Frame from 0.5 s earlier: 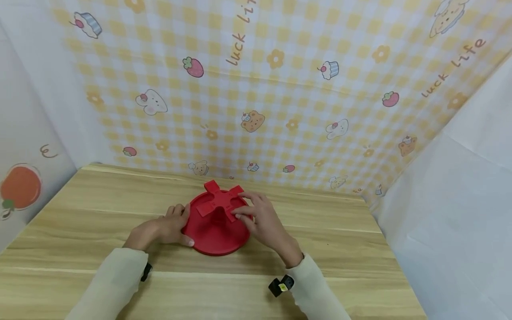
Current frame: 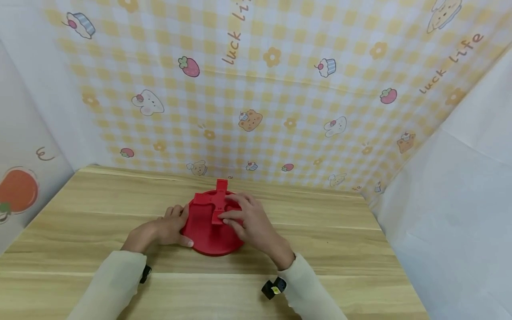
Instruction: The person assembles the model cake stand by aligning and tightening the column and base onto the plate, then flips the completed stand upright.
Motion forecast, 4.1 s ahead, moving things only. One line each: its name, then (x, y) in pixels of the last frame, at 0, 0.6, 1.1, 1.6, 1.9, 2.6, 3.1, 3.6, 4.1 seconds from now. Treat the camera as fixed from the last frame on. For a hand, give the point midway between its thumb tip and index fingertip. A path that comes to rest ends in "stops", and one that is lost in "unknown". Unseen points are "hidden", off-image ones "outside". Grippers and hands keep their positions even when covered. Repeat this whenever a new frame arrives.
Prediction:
right hand: (217, 221) (207, 219) (233, 208) (230, 217) (224, 220) (216, 222) (224, 200) (218, 203) (217, 202)

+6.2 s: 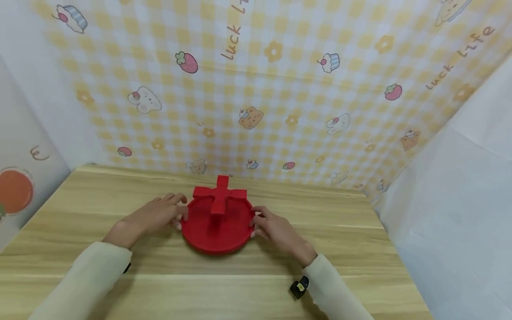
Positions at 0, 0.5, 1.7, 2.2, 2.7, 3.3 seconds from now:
red plastic cake stand: (218, 220) (227, 218) (239, 205) (241, 210) (241, 208) (242, 205)
left hand: (180, 226) (186, 224) (202, 192) (201, 187) (206, 189) (208, 186)
right hand: (247, 232) (257, 233) (276, 204) (274, 203) (271, 190) (270, 187)

